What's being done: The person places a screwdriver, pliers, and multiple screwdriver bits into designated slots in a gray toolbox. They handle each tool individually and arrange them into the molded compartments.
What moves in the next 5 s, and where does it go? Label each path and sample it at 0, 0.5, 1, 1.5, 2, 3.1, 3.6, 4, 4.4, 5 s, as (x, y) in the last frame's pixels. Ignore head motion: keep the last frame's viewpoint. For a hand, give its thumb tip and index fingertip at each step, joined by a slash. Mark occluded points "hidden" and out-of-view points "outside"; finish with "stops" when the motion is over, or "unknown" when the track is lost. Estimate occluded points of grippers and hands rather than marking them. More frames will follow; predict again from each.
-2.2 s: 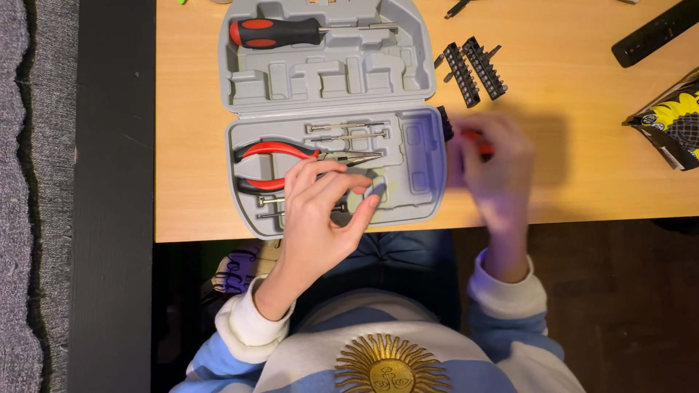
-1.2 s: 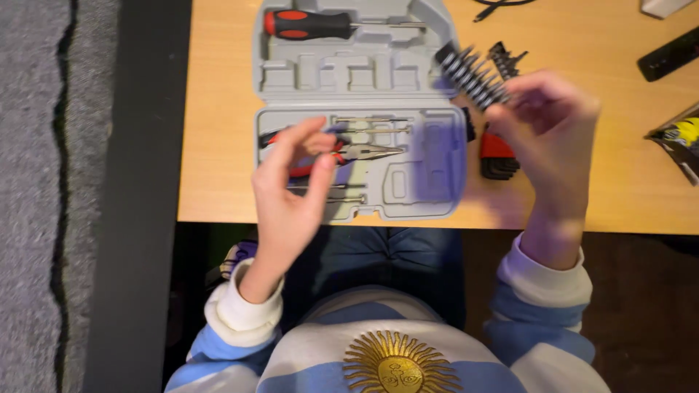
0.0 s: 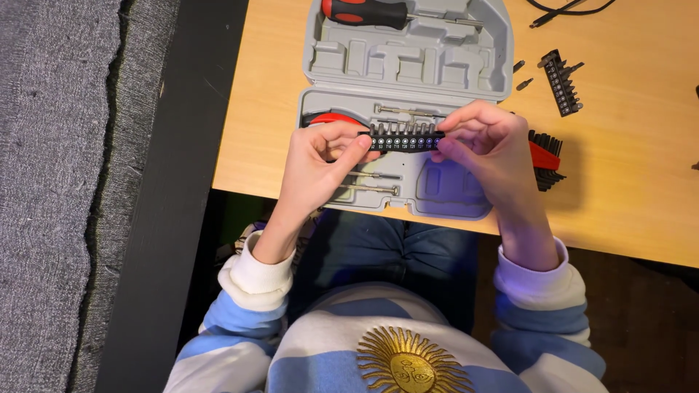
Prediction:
black bit holder strip with bits: (401, 140) (402, 140) (401, 140) (387, 142) (390, 141) (390, 148) (391, 148) (391, 148) (390, 147) (390, 158)
small metal screwdriver bit: (524, 84) (524, 84) (524, 84) (524, 84) (524, 84) (541, 71) (516, 88) (510, 91) (507, 94) (453, 113)
left hand: (367, 142)/(374, 134) (367, 141)/(373, 134) (367, 139)/(375, 133) (391, 145)/(389, 144) (391, 151)/(386, 155) (395, 157)/(391, 157) (394, 157)/(392, 158) (393, 158)/(392, 157) (392, 155)/(393, 155) (385, 153)/(392, 140)
right hand: (437, 144)/(441, 128) (437, 144)/(442, 129) (428, 157)/(438, 132) (431, 157)/(435, 138) (552, 90)/(550, 76) (534, 81)/(543, 61) (506, 100)/(518, 81) (502, 102)/(513, 83) (493, 103)/(509, 90) (450, 123)/(455, 105)

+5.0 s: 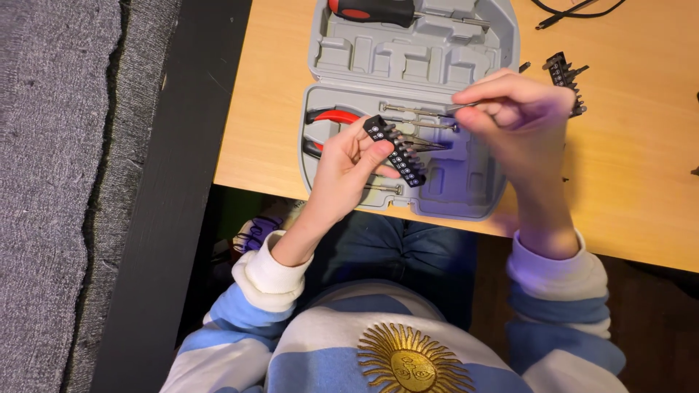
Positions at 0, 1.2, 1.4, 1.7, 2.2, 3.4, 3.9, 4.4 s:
black bit holder strip with bits: (395, 151) (398, 171) (394, 164) (401, 162) (407, 179) (405, 162) (407, 146) (403, 145)
small metal screwdriver bit: (460, 107) (415, 141) (408, 134) (414, 129) hidden hidden hidden hidden
left hand: (390, 146)/(397, 134) (405, 152)/(390, 171) (398, 146)/(396, 161) (383, 137)/(398, 155) (401, 154)/(404, 169) (379, 135)/(387, 123) (401, 150)/(397, 144) (391, 150)/(391, 148)
right hand: (457, 117)/(463, 99) (414, 145)/(419, 137) (412, 136)/(411, 128) (417, 133)/(419, 125) (415, 155)/(428, 156) (400, 172)/(403, 116) (404, 164)/(409, 140) (537, 97)/(540, 85)

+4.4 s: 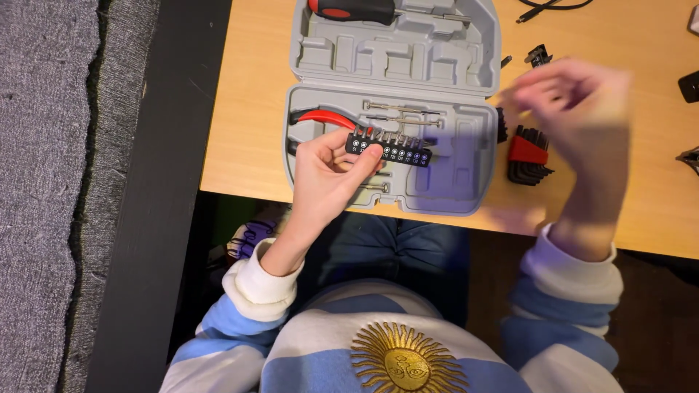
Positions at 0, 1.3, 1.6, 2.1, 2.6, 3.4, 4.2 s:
black bit holder strip with bits: (389, 148) (388, 148) (387, 149) (364, 136) (358, 142) (354, 137) (351, 134)
small metal screwdriver bit: (506, 61) (506, 61) (508, 62) (442, 127) (389, 150) (379, 148) hidden
left hand: (377, 154)/(377, 152) (377, 153)/(374, 149) (377, 152)/(363, 159) (351, 136)/(345, 120) (379, 155)/(343, 126) (374, 147)/(336, 125) (372, 143)/(338, 124)
right hand: (520, 95)/(522, 83) (558, 58)/(557, 38) (510, 71)/(510, 63) (456, 129)/(461, 113) (397, 151)/(405, 139) (391, 151)/(397, 136) (391, 148)/(396, 126)

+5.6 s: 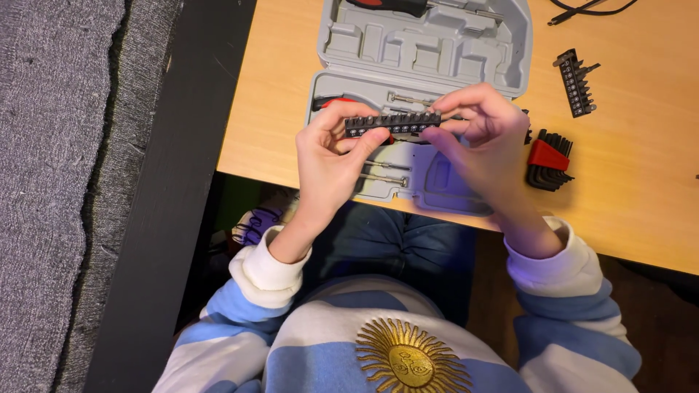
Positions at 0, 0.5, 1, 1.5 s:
left hand: (389, 131)/(377, 113) (406, 143)/(391, 96) (401, 143)/(395, 111) (396, 150)/(391, 112)

